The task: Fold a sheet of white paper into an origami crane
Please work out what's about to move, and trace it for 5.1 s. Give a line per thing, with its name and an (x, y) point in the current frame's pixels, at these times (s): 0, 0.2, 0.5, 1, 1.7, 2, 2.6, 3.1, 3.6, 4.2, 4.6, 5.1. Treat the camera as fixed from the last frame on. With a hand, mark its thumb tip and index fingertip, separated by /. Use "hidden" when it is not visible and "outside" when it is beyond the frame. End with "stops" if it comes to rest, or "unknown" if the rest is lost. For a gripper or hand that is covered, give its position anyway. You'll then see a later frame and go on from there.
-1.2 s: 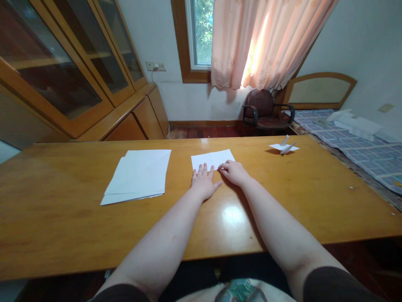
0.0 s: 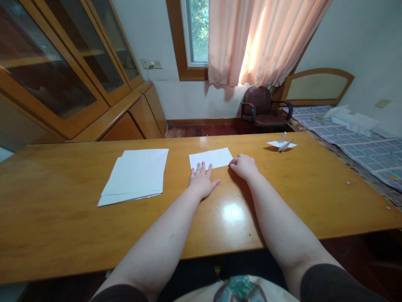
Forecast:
right hand: (233, 164)/(231, 166) (236, 163)/(234, 164) (239, 160)/(238, 161) (220, 169)/(220, 158) unknown

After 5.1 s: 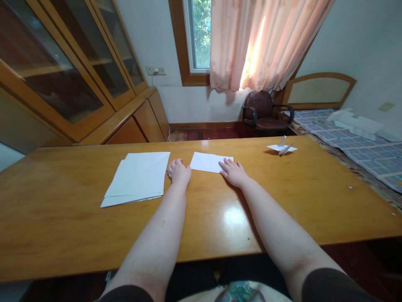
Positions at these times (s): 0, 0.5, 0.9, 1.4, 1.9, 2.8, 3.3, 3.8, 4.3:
white square paper sheet: (212, 163) (211, 162) (211, 163) (212, 162) (213, 156) (214, 165) (214, 167) (214, 167) (221, 163)
left hand: (187, 166)/(182, 160) (193, 164)/(186, 161) (197, 168)/(192, 162) (197, 168)/(192, 161) (196, 165)/(189, 156) (198, 162)/(200, 159) (214, 178)/(214, 166) (202, 169)/(186, 159) (203, 169)/(191, 161)

